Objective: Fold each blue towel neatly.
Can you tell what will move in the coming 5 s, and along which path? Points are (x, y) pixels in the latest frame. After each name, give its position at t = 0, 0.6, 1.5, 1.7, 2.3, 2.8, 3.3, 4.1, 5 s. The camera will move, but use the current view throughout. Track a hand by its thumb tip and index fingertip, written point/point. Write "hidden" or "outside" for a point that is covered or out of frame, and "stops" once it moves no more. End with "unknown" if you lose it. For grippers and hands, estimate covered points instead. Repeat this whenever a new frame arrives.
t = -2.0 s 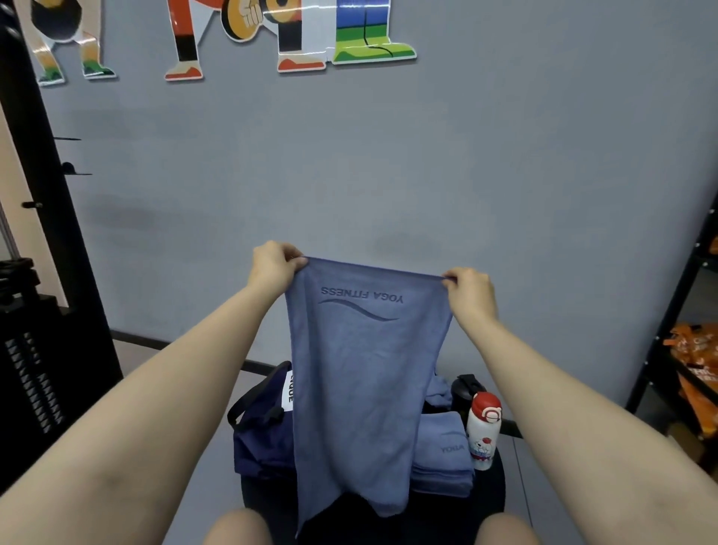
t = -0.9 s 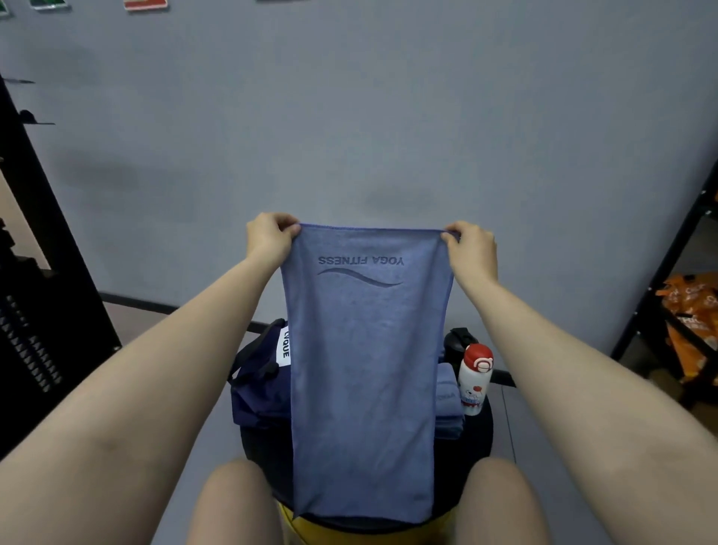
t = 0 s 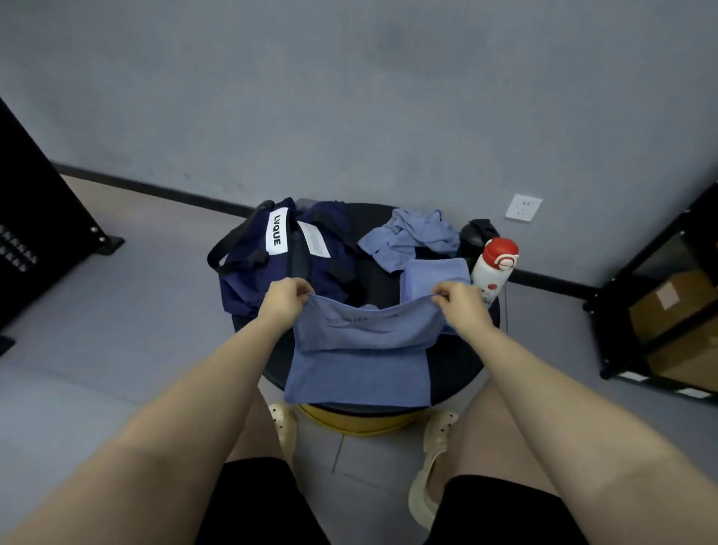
blue yoga towel: (361, 351) (358, 359) (359, 358) (360, 357) (361, 358) (362, 352) (372, 303) (368, 296) (366, 305)
left hand: (298, 295)/(310, 298) (311, 350)/(317, 356) (313, 347)/(311, 339) (326, 368)/(321, 367) (320, 339)/(310, 342) (322, 306)/(325, 308) (310, 274)/(309, 265) (289, 233)/(287, 237) (307, 257)/(304, 219)
right hand: (436, 296)/(431, 298) (398, 358)/(417, 369) (406, 333)/(410, 339) (400, 338)/(406, 337) (395, 336)/(396, 332) (403, 321)/(404, 314) (426, 287)/(436, 273) (464, 249)/(461, 249) (463, 274)/(449, 243)

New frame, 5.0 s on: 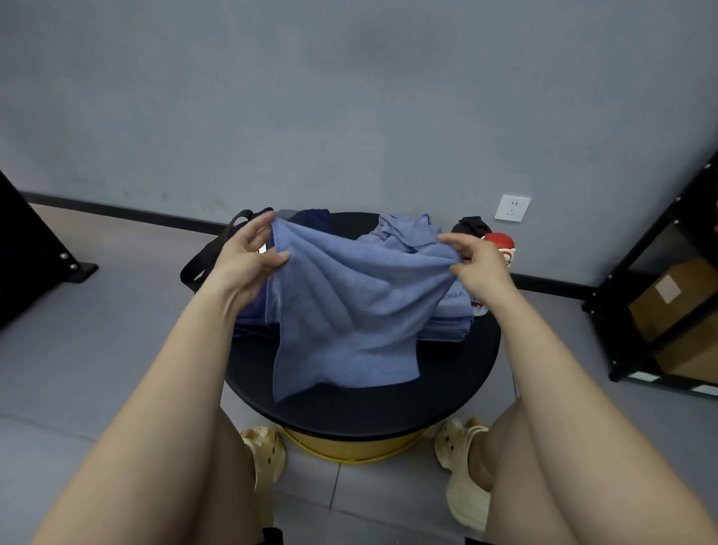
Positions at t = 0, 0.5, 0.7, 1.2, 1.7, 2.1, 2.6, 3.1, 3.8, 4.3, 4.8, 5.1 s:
blue yoga towel: (353, 309) (360, 319) (359, 307) (351, 295) (352, 305) (351, 303) (354, 320) (361, 354) (356, 363) (356, 380) stops
left hand: (283, 258)/(278, 217) (275, 259)/(278, 259) (266, 244)/(268, 244) (262, 246)/(260, 229) (260, 250)/(254, 234) (252, 252)/(252, 249) (254, 255)/(255, 253) (269, 280)/(270, 283) (268, 316)/(274, 314) (267, 395)/(277, 394) (282, 363)/(272, 363) (290, 368)/(280, 363)
right hand: (458, 268)/(440, 236) (453, 244)/(447, 240) (443, 248)/(444, 231) (451, 243)/(443, 236) (441, 251)/(445, 232) (455, 247)/(452, 242) (472, 259)/(466, 256) (467, 281)/(463, 276) (439, 310)/(436, 312) (434, 383)/(432, 382) (423, 361)/(429, 364) (419, 368)/(427, 361)

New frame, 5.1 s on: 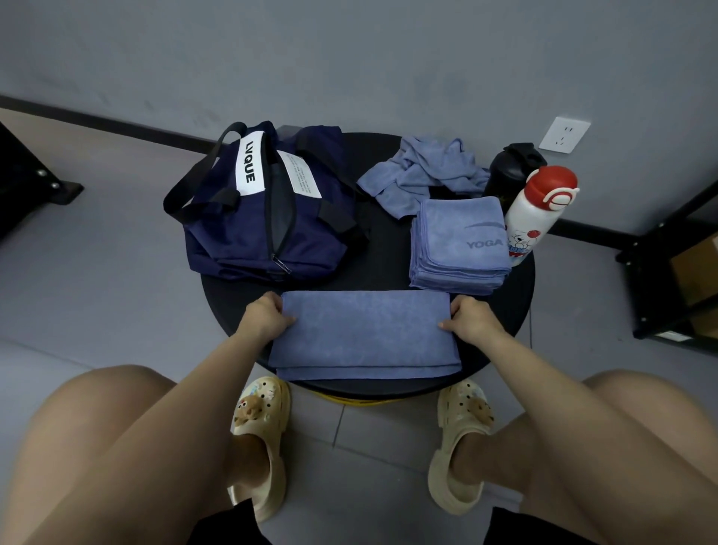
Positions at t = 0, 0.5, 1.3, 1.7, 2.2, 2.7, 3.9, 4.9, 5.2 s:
blue yoga towel: (366, 334) (365, 334) (366, 338) (366, 337) (367, 338) (367, 337) (346, 336) (316, 336) (318, 337)
left hand: (293, 316)/(281, 310) (308, 357)/(320, 345) (325, 363)/(320, 356) (365, 332)/(363, 297) (317, 331)/(308, 298) (370, 352)/(368, 313) (361, 331)/(352, 324) (271, 331)/(268, 304) (305, 333)/(301, 298)
right hand: (439, 323)/(448, 317) (428, 369)/(421, 347) (421, 358)/(428, 354) (370, 335)/(371, 302) (420, 331)/(434, 301) (438, 323)/(459, 308) (387, 326)/(379, 313) (332, 342)/(333, 304) (333, 339)/(338, 298)

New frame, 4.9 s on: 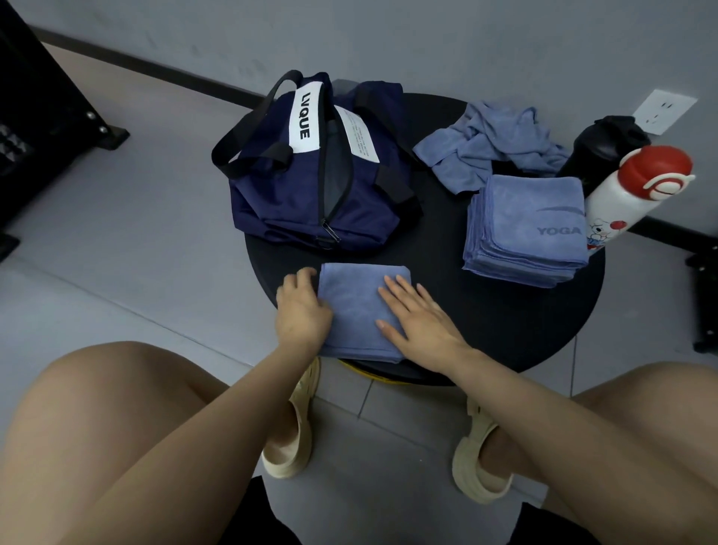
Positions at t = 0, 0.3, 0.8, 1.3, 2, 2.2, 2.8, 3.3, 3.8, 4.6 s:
blue yoga towel: (361, 311) (363, 313) (364, 312) (366, 314) (432, 272) (468, 248) (550, 197) (545, 203) (537, 212) (532, 212)
left hand: (315, 301)/(313, 272) (352, 307)/(348, 269) (340, 296)/(327, 264) (336, 305)/(322, 310) (392, 261)/(385, 256) (424, 236)/(419, 230) (506, 187)/(494, 184) (502, 196)/(487, 182) (526, 215)/(521, 184) (498, 176)/(490, 148)
right hand: (379, 319)/(381, 279) (378, 316)/(387, 274) (383, 304)/(392, 269) (403, 309)/(410, 310) (473, 267)/(477, 264) (514, 241)/(517, 237) (600, 201)/(604, 198) (590, 209)/(600, 202) (546, 218)/(562, 191) (533, 176)/(544, 151)

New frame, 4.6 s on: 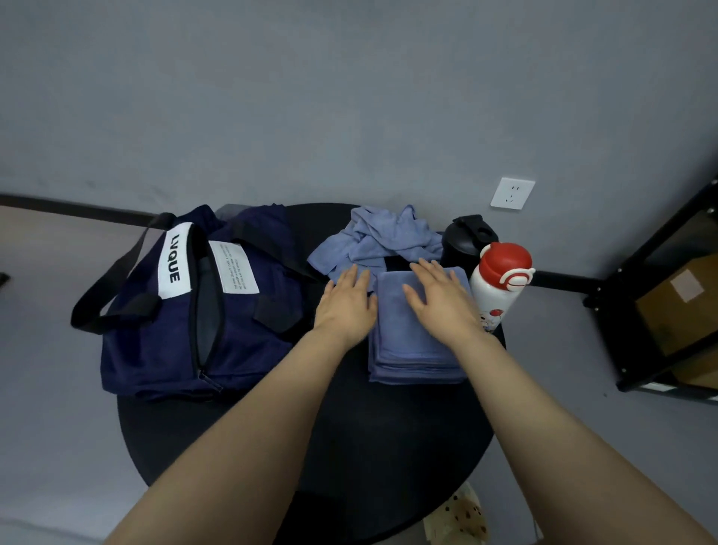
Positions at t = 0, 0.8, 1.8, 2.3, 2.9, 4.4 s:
blue yoga towel: (376, 238) (379, 241) (321, 210) (293, 175) (267, 130) outside
left hand: (374, 290)/(363, 262) (333, 267)/(325, 259) (273, 139)/(288, 140) (233, 37)/(252, 37) outside unknown
right hand: (405, 285)/(412, 258) (346, 267)/(347, 258) (338, 177)/(333, 179) (305, 101)/(300, 94) outside unknown

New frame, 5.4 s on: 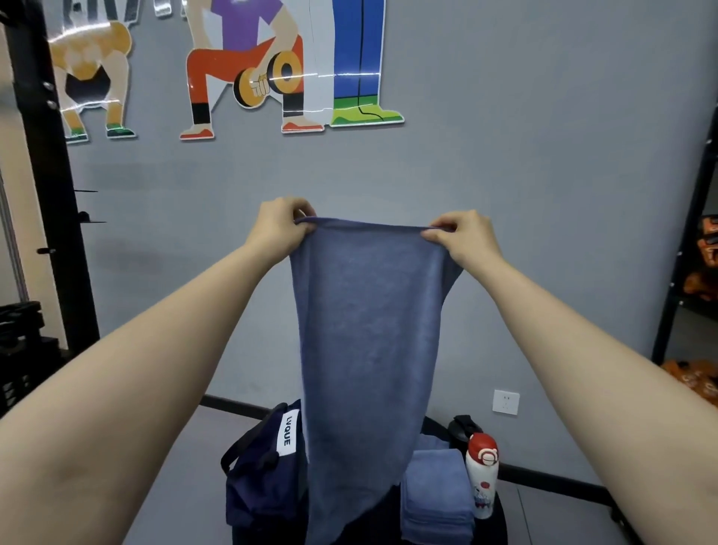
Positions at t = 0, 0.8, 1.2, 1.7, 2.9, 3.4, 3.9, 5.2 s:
blue yoga towel: (366, 371) (367, 412) (362, 468) (358, 531) outside stops
left hand: (307, 221)/(314, 221) (288, 255)/(300, 253) (292, 339)/(300, 337) (299, 446)/(310, 448) outside outside outside outside
right hand: (425, 231)/(426, 229) (453, 262)/(448, 259) (432, 339)/(429, 335) (421, 446)/(418, 444) outside outside outside/(413, 542) (422, 534)/(416, 520)

